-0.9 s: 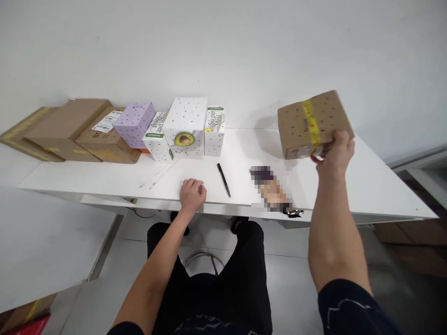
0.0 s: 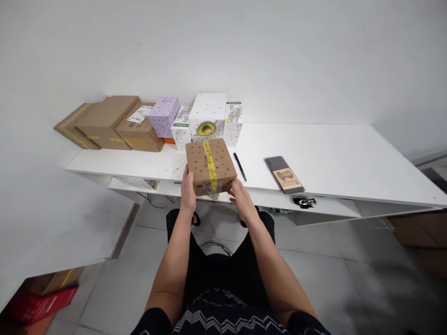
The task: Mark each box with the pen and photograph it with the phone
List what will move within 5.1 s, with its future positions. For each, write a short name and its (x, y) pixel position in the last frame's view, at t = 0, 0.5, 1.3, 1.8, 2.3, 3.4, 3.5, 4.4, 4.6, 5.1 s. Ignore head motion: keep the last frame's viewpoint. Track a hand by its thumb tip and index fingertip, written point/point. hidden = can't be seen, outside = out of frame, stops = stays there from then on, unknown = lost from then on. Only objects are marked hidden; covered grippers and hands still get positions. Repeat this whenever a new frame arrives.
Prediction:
dotted brown box with yellow tape: (210, 166) (210, 164) (208, 160) (211, 159) hidden (235, 153) (235, 152) (225, 151) stops
black pen: (240, 167) (240, 167) (240, 167) (239, 161) (249, 163) (295, 171) (306, 165) (258, 137) (256, 137) (254, 136)
left hand: (189, 172)/(191, 161) (184, 168)/(193, 163) (204, 180)/(195, 156) (205, 175)/(201, 156) unknown
right hand: (234, 179)/(227, 173) (232, 181)/(229, 175) (239, 178)/(236, 178) (239, 168)/(240, 167) (246, 167)/(250, 167) (284, 164)/(272, 169) (304, 157)/(280, 164) (235, 143)/(233, 152) (233, 143)/(233, 152) (229, 144)/(231, 154)

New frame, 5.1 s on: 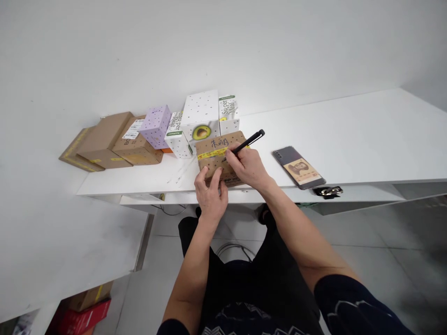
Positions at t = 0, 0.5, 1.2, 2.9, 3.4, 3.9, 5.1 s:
black pen: (244, 144) (262, 144) (253, 165) stops
smartphone with picture on its back: (298, 167) (298, 167) (294, 164) (228, 190) (228, 191) (249, 186) (305, 166)
right hand: (223, 151)/(228, 160) (256, 151)/(261, 156) (282, 169)/(296, 157) (237, 177)/(209, 178) (236, 177)/(209, 179) (260, 173)/(230, 171) (246, 161)/(241, 157)

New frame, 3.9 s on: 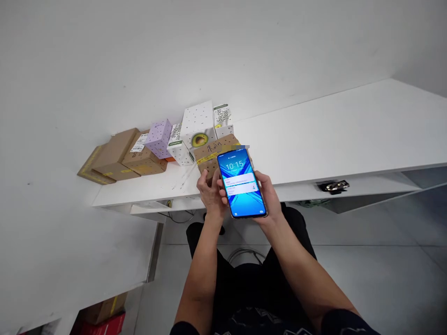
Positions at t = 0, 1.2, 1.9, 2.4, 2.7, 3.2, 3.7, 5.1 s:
slim white avocado Super Meal box: (223, 120) (223, 120) (223, 120) (223, 120) (222, 119) (234, 126) (233, 161) hidden
dotted brown box with yellow tape: (215, 154) (219, 160) (292, 111) (288, 104) stops
black pen: (249, 166) (249, 166) (249, 166) (249, 166) (249, 166) (249, 166) hidden (268, 154)
smartphone with picture on its back: (242, 183) (301, 163) stops
left hand: (219, 181)/(216, 171) (212, 184)/(199, 176) (272, 148)/(267, 123) (217, 175)/(219, 168) (221, 177)/(223, 170) (221, 178)/(222, 171) (205, 180)/(209, 171) unknown
right hand: (251, 171)/(225, 172) (240, 162)/(236, 159) (302, 125)/(317, 110) (272, 127)/(278, 120) (221, 134)/(220, 124) (242, 122)/(249, 117) unknown

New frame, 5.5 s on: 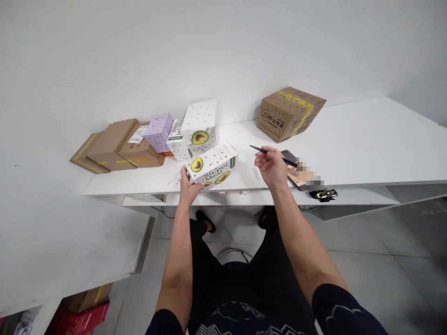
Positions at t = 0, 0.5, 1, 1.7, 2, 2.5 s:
slim white avocado Super Meal box: (212, 167) (220, 170) (219, 171) (220, 171) (223, 169) (223, 169)
black pen: (274, 156) (246, 140) (242, 142) (240, 142) (287, 135) (249, 177)
left hand: (203, 185)/(192, 163) (213, 187)/(206, 171) stops
right hand: (264, 152)/(263, 149) (229, 146)/(230, 152) (226, 148)/(229, 156) (225, 148)/(228, 157) (263, 134)/(262, 145) (249, 167)/(258, 171)

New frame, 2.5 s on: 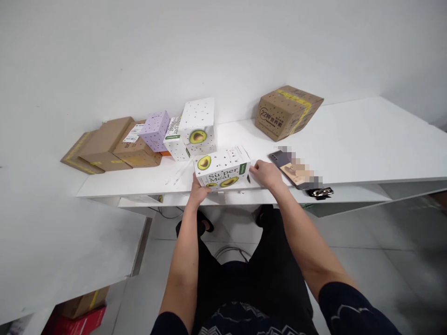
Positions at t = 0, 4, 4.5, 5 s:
smartphone with picture on its back: (295, 168) (229, 193) (249, 186) (268, 180)
right hand: (248, 167)/(257, 170) (239, 179)/(212, 180) (260, 174)/(232, 171) (282, 171)/(248, 165)

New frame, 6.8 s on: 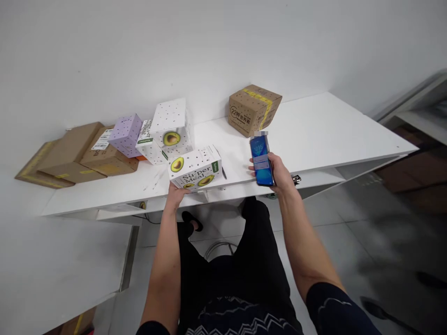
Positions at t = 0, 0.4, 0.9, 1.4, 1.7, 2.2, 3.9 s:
slim white avocado Super Meal box: (195, 168) (197, 169) (196, 169) (218, 128) (228, 122) (231, 115) (231, 115)
black pen: (223, 172) (223, 172) (223, 172) (223, 172) (223, 172) (223, 172) (218, 160)
left hand: (192, 189)/(184, 177) (191, 190)/(182, 175) (191, 190)/(182, 174) (186, 185)/(174, 172) (189, 188)/(180, 172) (189, 188)/(183, 173) unknown
right hand: (265, 153)/(255, 153) (257, 160)/(262, 150) (214, 173)/(208, 143) (230, 138)/(244, 108) (231, 127)/(251, 106) (199, 131)/(201, 118) (221, 166)/(222, 167)

